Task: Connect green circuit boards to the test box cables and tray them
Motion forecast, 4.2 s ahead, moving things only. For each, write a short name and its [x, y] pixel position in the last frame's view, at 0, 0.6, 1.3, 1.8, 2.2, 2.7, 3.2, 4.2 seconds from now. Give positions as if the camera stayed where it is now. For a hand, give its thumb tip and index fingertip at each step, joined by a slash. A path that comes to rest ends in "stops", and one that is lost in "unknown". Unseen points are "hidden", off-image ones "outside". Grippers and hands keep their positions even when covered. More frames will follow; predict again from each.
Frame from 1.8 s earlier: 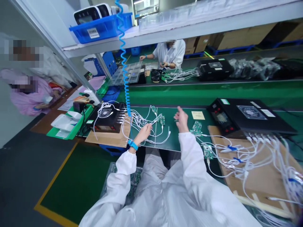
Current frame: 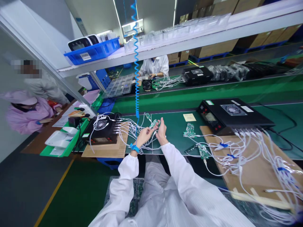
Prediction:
stack of green circuit boards: [158, 127] [161, 124] [161, 124] [160, 122] [176, 119] [168, 126] [158, 120] [149, 123]
green circuit board: [153, 124] [153, 124] [153, 124] [153, 124] [153, 124] [153, 124] [153, 124] [145, 123]
left hand: [154, 128]/[150, 133] [157, 130]/[158, 133] stops
right hand: [162, 116]/[159, 123] [166, 114]/[164, 120] [166, 114]/[164, 119] [164, 113]/[162, 118] [181, 108]/[178, 114] [165, 118]/[170, 123] [156, 113]/[157, 117] [145, 119]/[146, 122]

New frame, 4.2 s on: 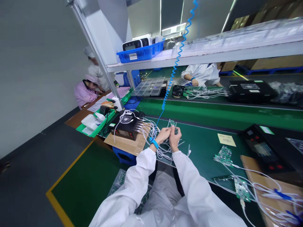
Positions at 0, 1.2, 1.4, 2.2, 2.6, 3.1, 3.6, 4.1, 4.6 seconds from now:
stack of green circuit boards: [176, 131] [178, 131] [181, 130] [198, 129] [190, 128] [180, 118] [177, 122] [176, 127] [173, 128]
white test cables: [156, 136] [157, 137] [158, 137] [160, 139] [163, 140] [163, 139] [162, 141] [163, 141] [161, 143]
left hand: [174, 127]/[172, 133] [169, 124]/[168, 130] [175, 132]/[173, 136] [167, 130]/[167, 132] [179, 129]/[175, 127] [172, 117]/[169, 118] [169, 122]/[167, 122] [167, 125]/[167, 126] [170, 127]/[167, 129]
right hand: [173, 126]/[172, 130] [180, 122]/[179, 130] [184, 121]/[182, 129] [200, 120]/[201, 126] [185, 122]/[189, 125] [174, 119]/[179, 117] [168, 125]/[171, 122] [165, 124]/[169, 126] [166, 126]/[168, 128]

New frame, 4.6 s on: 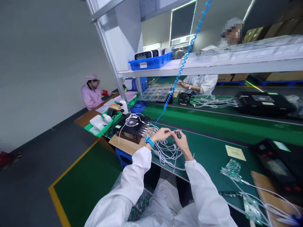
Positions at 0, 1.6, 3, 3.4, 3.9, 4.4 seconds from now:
stack of green circuit boards: [178, 134] hidden [233, 176] [256, 204] [235, 214] outside
white test cables: [165, 148] [164, 147] [158, 138] stops
left hand: [175, 133]/[171, 135] [177, 136]/[175, 139] [200, 143]/[226, 145] [245, 193]/[247, 185] [225, 214]/[218, 206] outside/[207, 222]

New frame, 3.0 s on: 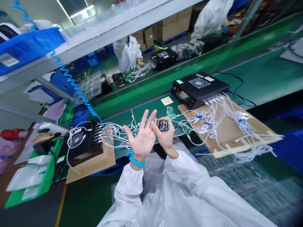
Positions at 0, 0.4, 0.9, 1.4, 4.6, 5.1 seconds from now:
stack of green circuit boards: [163, 125] [175, 135] [176, 146] [179, 160] [252, 174] [254, 175]
left hand: [128, 121]/[148, 107] [169, 134]/[171, 125] [173, 152]/[170, 148] [179, 166]/[173, 161] [168, 137]/[158, 128] [167, 138]/[159, 129]
right hand: [152, 123]/[159, 122] [177, 127]/[175, 127] [172, 145]/[172, 140] [179, 164]/[178, 157] [254, 175]/[258, 178] [245, 178]/[247, 179]

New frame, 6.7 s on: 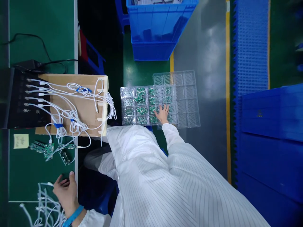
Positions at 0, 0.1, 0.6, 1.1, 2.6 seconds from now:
right hand: [155, 111]/[160, 106] [154, 109]/[160, 104] [152, 105]/[151, 101] [157, 113]/[155, 109] [157, 111]/[156, 108]

